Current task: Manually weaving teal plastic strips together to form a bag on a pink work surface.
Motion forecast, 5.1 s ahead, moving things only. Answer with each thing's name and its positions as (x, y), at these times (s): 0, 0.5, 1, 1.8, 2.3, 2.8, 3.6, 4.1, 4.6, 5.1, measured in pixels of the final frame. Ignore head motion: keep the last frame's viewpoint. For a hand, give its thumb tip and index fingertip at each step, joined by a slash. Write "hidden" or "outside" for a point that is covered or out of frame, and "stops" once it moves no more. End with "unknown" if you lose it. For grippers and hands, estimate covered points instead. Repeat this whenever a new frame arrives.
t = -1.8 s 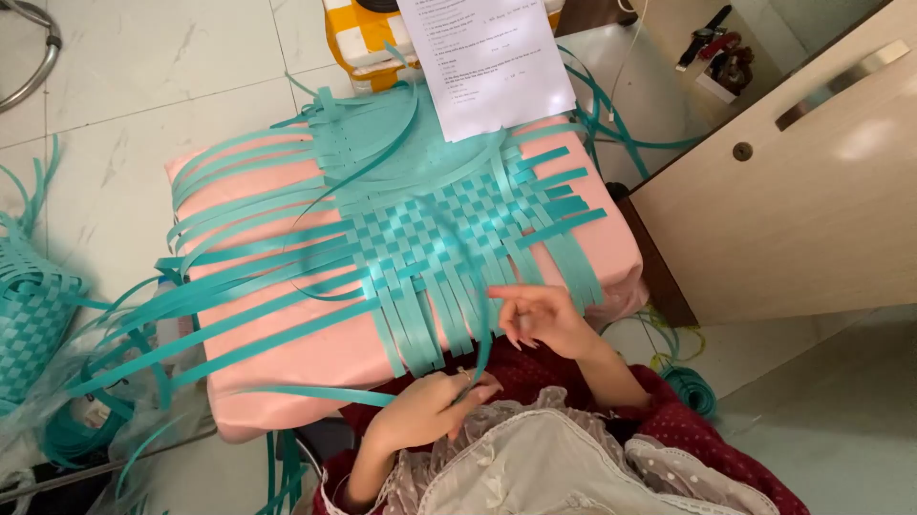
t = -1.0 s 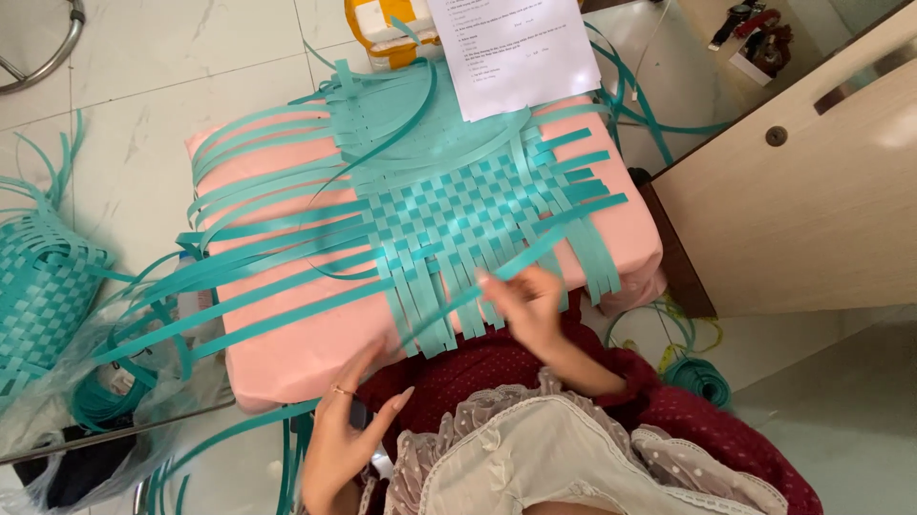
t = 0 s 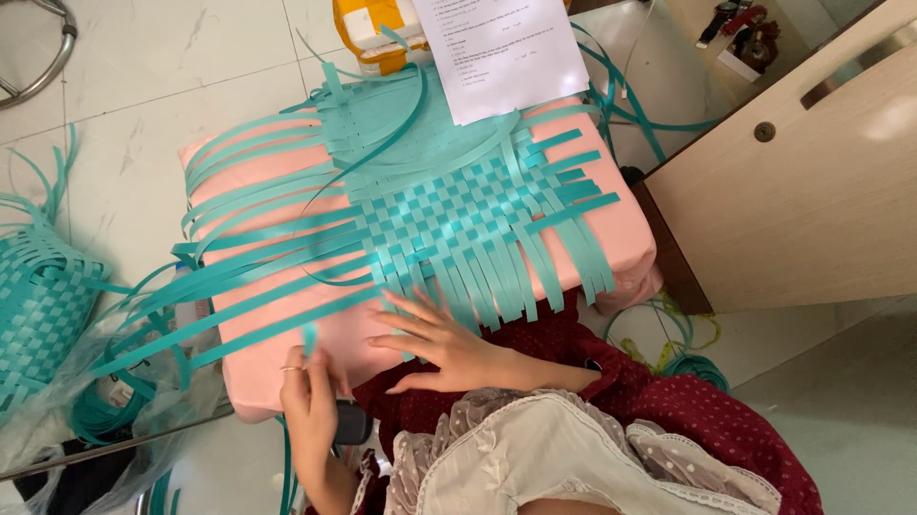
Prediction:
long teal plastic strip: (308, 343) (294, 351) (191, 360) (160, 366) (163, 371) (160, 364) (172, 366) stops
left hand: (316, 354)/(327, 376) (291, 372)/(277, 352) unknown
right hand: (390, 391)/(371, 344) (525, 249)/(523, 236) (482, 259)/(481, 245) (389, 308)/(383, 286) (418, 365)/(379, 334) (397, 354)/(377, 328) (404, 324)/(380, 302) (404, 320)/(396, 301) (430, 283)/(430, 271) (408, 285)/(408, 279)

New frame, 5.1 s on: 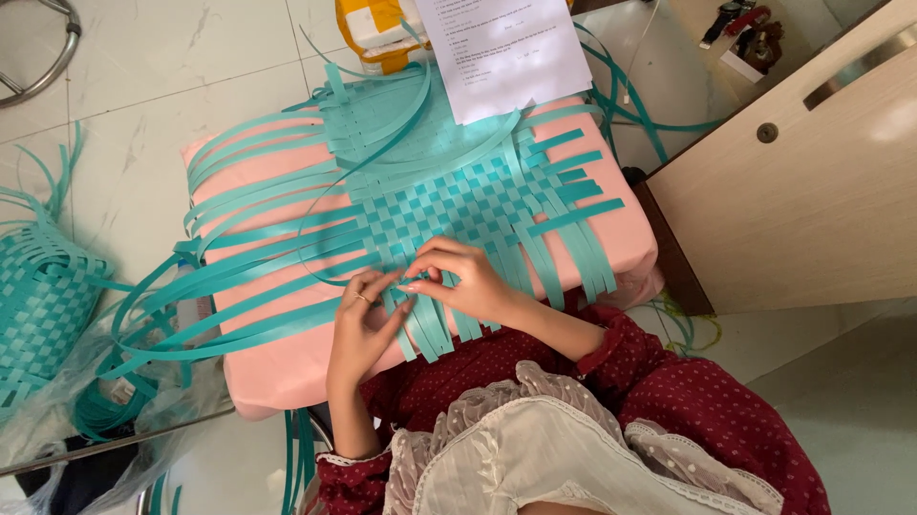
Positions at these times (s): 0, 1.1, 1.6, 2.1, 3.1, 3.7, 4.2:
long teal plastic strip: (172, 356) (171, 351) (178, 338) (179, 338) (187, 342) stops
left hand: (408, 303)/(400, 274) (401, 301)/(390, 291) (410, 307)/(405, 296) (405, 309)/(396, 285) (434, 286)/(434, 263) (430, 284)/(425, 279) (416, 276)/(416, 284)
right hand: (408, 282)/(408, 276) (423, 305)/(413, 281) (419, 286)/(408, 266) (421, 294)/(409, 277) (460, 267)/(447, 247) (439, 270)/(433, 238) (449, 300)/(428, 277)

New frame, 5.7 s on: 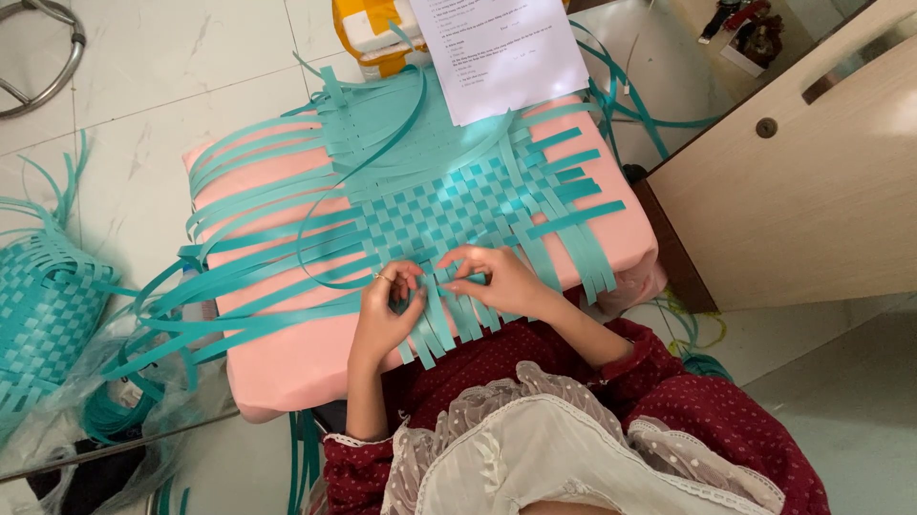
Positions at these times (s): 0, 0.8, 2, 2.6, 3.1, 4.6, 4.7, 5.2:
long teal plastic strip: (193, 328) (205, 348) (206, 348) (206, 345) (207, 343) (208, 327) (208, 327) (212, 341)
left hand: (422, 290)/(419, 275) (383, 288)/(375, 273) (438, 276)/(432, 276) (432, 277)/(434, 272) (430, 273)/(429, 279) (453, 300)/(451, 287) (453, 299)/(450, 287) (450, 296)/(442, 277)
right hand: (449, 284)/(441, 265) (474, 262)/(469, 243) (457, 287)/(450, 258) (455, 260)/(444, 257) (478, 305)/(444, 271) (462, 261)/(463, 251) (462, 262)/(460, 251) (476, 262)/(461, 252)

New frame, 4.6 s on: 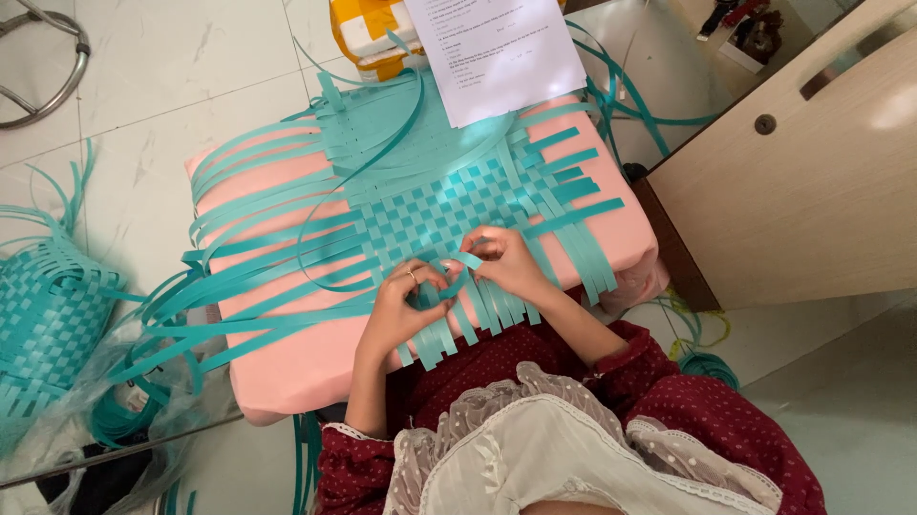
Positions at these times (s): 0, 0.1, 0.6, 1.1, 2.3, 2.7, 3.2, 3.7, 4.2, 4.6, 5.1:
long teal plastic strip: (208, 330) (208, 330) (212, 344) (222, 352) (231, 355) stops
left hand: (451, 300)/(449, 288) (451, 300)/(448, 288) (449, 297)/(440, 278) (466, 290)/(457, 257) (465, 264)/(458, 264) (466, 263)/(458, 266) (468, 265)/(460, 266) (480, 280)/(471, 263) (478, 285)/(487, 259) (494, 270)/(489, 249) (496, 275)/(487, 254)
right hand: (460, 262)/(460, 251) (459, 262)/(458, 252) (473, 262)/(458, 253) (488, 261)/(486, 235) (494, 300)/(475, 240) (492, 292)/(483, 235) (478, 255)/(485, 250) (495, 237)/(490, 240) (490, 248)/(495, 225) (497, 244)/(498, 225) (497, 241)/(500, 225)

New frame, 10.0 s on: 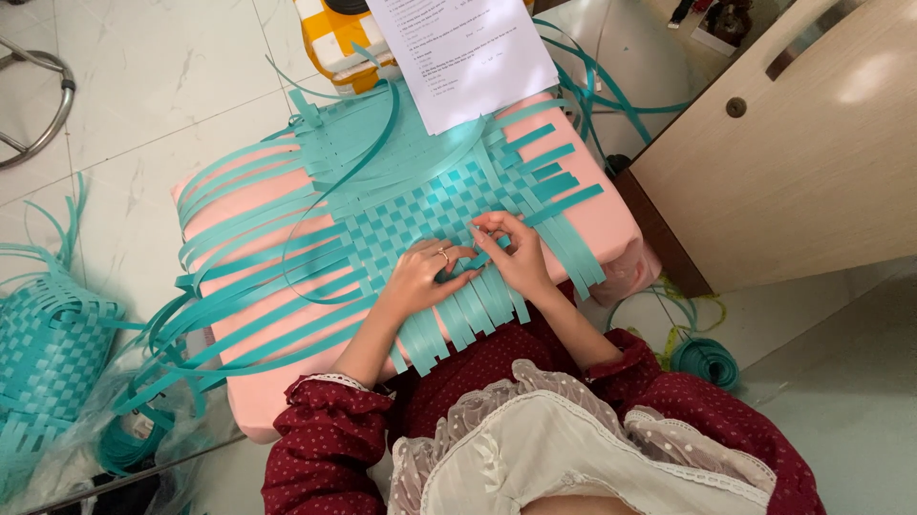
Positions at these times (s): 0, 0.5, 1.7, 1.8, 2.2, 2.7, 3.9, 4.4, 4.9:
left hand: (477, 272)/(475, 260) (476, 272)/(475, 259) (476, 279)/(470, 265) (476, 279)/(470, 265) (476, 277)/(470, 264) (475, 280)/(469, 267) (498, 270)/(484, 251) (494, 268)/(487, 251) (490, 264)/(482, 249)
right hand: (474, 232)/(474, 220) (474, 232)/(476, 219) (496, 286)/(478, 233) (498, 286)/(476, 234) (495, 280)/(483, 225) (487, 252)/(485, 237) (497, 249)/(495, 215) (518, 292)/(507, 226) (507, 257)/(505, 229)

